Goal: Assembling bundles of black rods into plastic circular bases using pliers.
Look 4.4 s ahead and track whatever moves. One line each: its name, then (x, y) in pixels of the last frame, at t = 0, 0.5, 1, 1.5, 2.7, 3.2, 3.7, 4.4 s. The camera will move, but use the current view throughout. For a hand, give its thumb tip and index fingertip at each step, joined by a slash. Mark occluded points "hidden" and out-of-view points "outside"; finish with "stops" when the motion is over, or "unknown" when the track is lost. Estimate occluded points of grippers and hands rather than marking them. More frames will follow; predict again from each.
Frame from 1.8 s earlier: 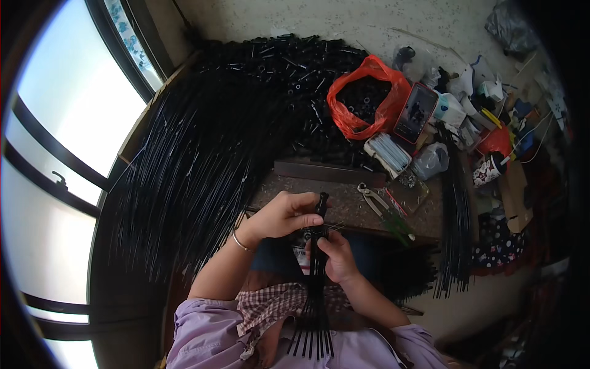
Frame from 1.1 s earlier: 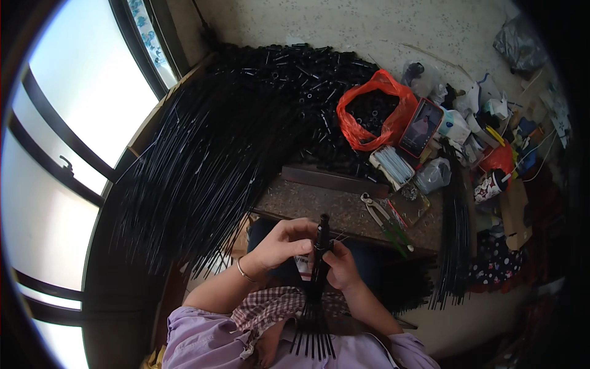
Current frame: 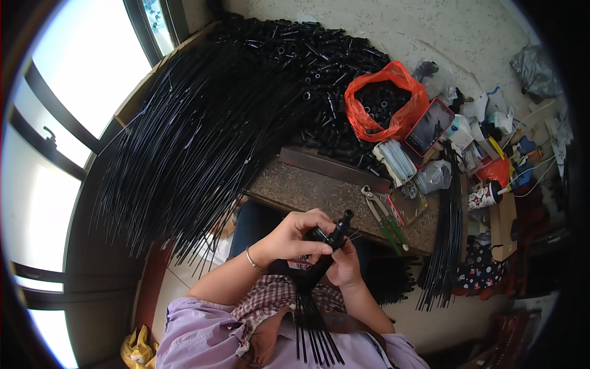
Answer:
bundle of black rods: (310, 281) (315, 292) (337, 239) (319, 246) (307, 239) (310, 226) (312, 223) (326, 220)
left hand: (328, 252)/(333, 234) (310, 275)/(314, 264) (319, 248)/(339, 200) (341, 258)/(337, 228) (308, 260)/(321, 243) (321, 234)/(321, 217) (321, 230)/(327, 221) (333, 230)/(343, 220)
right hand: (334, 251)/(327, 239) (316, 282)/(307, 272) (339, 235)/(336, 230) (329, 250)/(337, 241) (310, 257)/(318, 243) (321, 228)/(335, 226) (322, 228)/(336, 217) (339, 231)/(352, 227)

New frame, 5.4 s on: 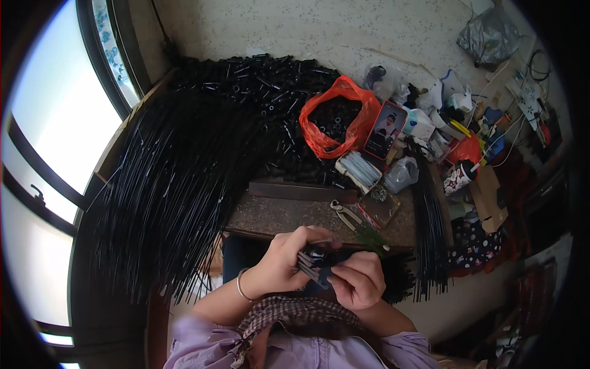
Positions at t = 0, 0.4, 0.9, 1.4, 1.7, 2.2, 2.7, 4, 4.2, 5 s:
bundle of black rods: (316, 264) (311, 243) (274, 224) (284, 233) (253, 244) (273, 233) (265, 231) (238, 232) (246, 226) (261, 225)
green-handled pliers: (358, 224) (347, 236) (347, 255) (327, 278) (316, 286) (331, 285) (318, 278) (342, 236) (324, 254) (347, 243)
left hand: (324, 260)/(326, 237) (330, 258)/(325, 239) (316, 265)/(283, 188) (324, 280)/(307, 222) (292, 294)/(289, 233) (309, 284)/(301, 223) (310, 280)/(299, 230) (275, 258)/(271, 237) (268, 253)/(268, 231) (281, 231)/(285, 231)
right hand: (328, 272)/(338, 266) (355, 260)/(355, 249) (367, 283)/(375, 277) (328, 314)/(324, 288) (332, 301)/(331, 279) (340, 317)/(327, 304) (319, 311)/(307, 300) (352, 290)/(354, 270) (350, 283)/(349, 273) (377, 261)/(374, 258)

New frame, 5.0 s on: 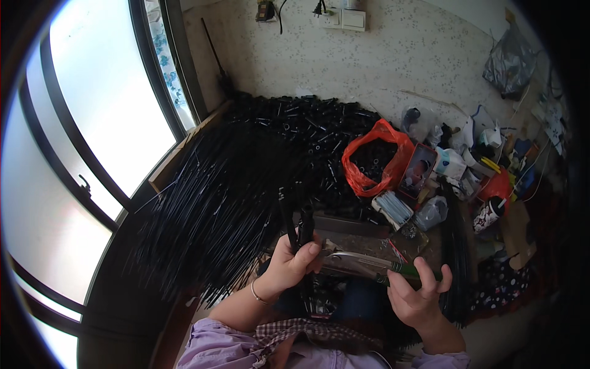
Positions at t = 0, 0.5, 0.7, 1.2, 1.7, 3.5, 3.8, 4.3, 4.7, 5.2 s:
bundle of black rods: (301, 240) (312, 235) (313, 239) (307, 239) (312, 239) (316, 248) (318, 243) (348, 257) (349, 269) (329, 269)
green-handled pliers: (372, 266) (349, 293) (346, 291) (341, 285) (349, 280) (408, 230) (390, 228) (428, 218) (417, 244) (403, 234)
left hand: (316, 246)/(319, 247) (321, 245)/(327, 245) (338, 249)/(338, 241) (338, 267)/(338, 234) (344, 278)/(343, 237) (349, 269)/(341, 234) (350, 264)/(343, 233) (369, 280)/(369, 242) (376, 292)/(370, 247) (355, 284)/(354, 239)
right hand: (396, 284)/(393, 279) (371, 307)/(348, 307) (340, 317)/(342, 292) (345, 309)/(349, 281) (353, 294)/(355, 280) (409, 242)/(414, 234) (405, 238)/(406, 232) (396, 239)/(402, 232) (365, 278)/(377, 264) (369, 277)/(373, 272)

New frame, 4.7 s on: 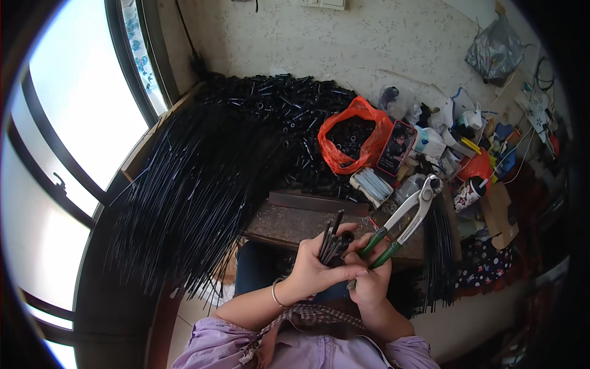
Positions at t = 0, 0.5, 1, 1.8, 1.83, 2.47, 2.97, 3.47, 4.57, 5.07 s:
bundle of black rods: (333, 249) (311, 251) (294, 234) (283, 236) (285, 236) (253, 235) (359, 256) (339, 266) (356, 244) (366, 243)
green-handled pliers: (403, 221) (388, 212) (333, 280) (332, 270) (332, 270) (369, 238) stops
left hand: (363, 272)/(353, 225) (340, 265)/(336, 218) (326, 256)/(321, 233) (327, 252)/(309, 235) (327, 252)/(309, 235) (289, 249)/(274, 243) (257, 243)/(273, 241) (316, 281)/(310, 277) (362, 188)/(369, 186) (345, 136)/(349, 134)
right hand: (350, 258)/(362, 243) (355, 257)/(358, 252) (340, 299)/(324, 279) (332, 292)/(331, 265) (331, 294)/(330, 268) (369, 252)/(381, 244) (463, 257)/(454, 219) (385, 248)/(379, 242) (371, 233)/(366, 223) (390, 223)/(386, 220)

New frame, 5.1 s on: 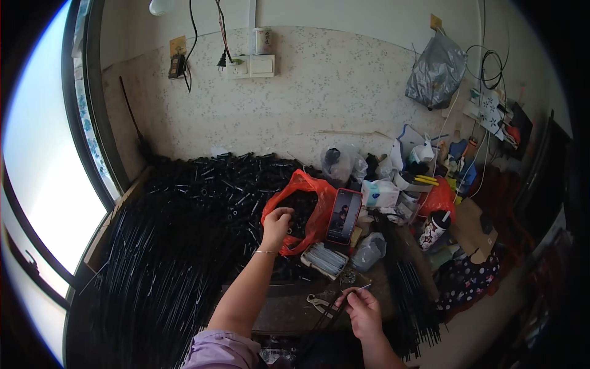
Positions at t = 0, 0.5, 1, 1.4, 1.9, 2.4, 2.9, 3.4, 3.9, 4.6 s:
bundle of black rods: (324, 321) (280, 353) (279, 361) (284, 358) (308, 337) (285, 346) (280, 362) (275, 361) (245, 351) (239, 335)
green-handled pliers: (332, 312) (332, 312) (332, 312) (332, 312) (332, 312) (332, 312) (332, 312) (332, 312) (332, 312) (304, 341)
black plastic circular base: hidden (289, 334) (290, 343) (295, 343) (309, 326) (295, 335) (283, 347) (270, 342) (238, 338) (235, 324)
left hand: (291, 214)/(295, 211) (279, 334)/(286, 327) (279, 344)/(287, 337) (284, 353)/(291, 346) (303, 336)/(296, 329) (303, 343)/(291, 330) (273, 350)/(296, 343) (266, 351)/(281, 344) (239, 350)/(248, 334) (226, 311)/(257, 308)
right hand: (346, 297)/(342, 295) (300, 340)/(298, 332) (297, 347)/(302, 336) (303, 348)/(294, 332) (314, 334)/(314, 320) (308, 337)/(308, 334) (287, 357)/(306, 322) (287, 346)/(287, 333) outside/(285, 365) (318, 364)/(324, 356)

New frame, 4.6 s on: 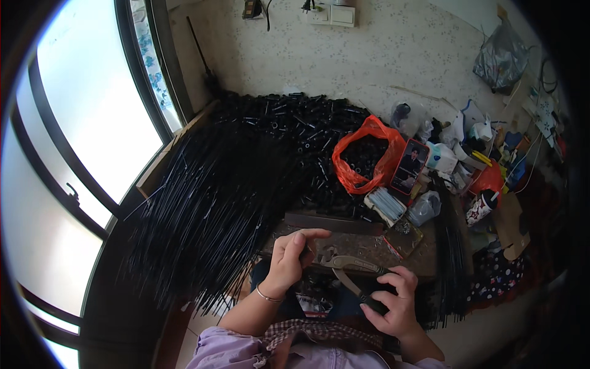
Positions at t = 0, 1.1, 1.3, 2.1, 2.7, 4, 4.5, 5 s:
bundle of black rods: (305, 261) (307, 270) (312, 261) (310, 265) (321, 261) (347, 268) (347, 283) (321, 273)
green-handled pliers: (362, 278) (337, 296) (345, 282) (346, 293) (344, 291) (415, 221) (417, 249) (393, 237)
black plastic circular base: (303, 249) (301, 255) (309, 251) (312, 254) (320, 254) (350, 261) (349, 276) (324, 265)
left hand: (300, 232)/(326, 235) (318, 252)/(327, 241) (344, 270)/(332, 238) (349, 281)/(340, 242) (350, 260)/(345, 247) (374, 276)/(371, 243) (376, 290)/(366, 247) (355, 281)/(349, 230)
right hand: (368, 306)/(376, 298) (350, 326)/(340, 324) (356, 302)/(362, 273) (346, 323)/(339, 309) (337, 316)/(335, 315) (380, 250)/(387, 244) (362, 283)/(374, 271) (375, 278)/(377, 268)

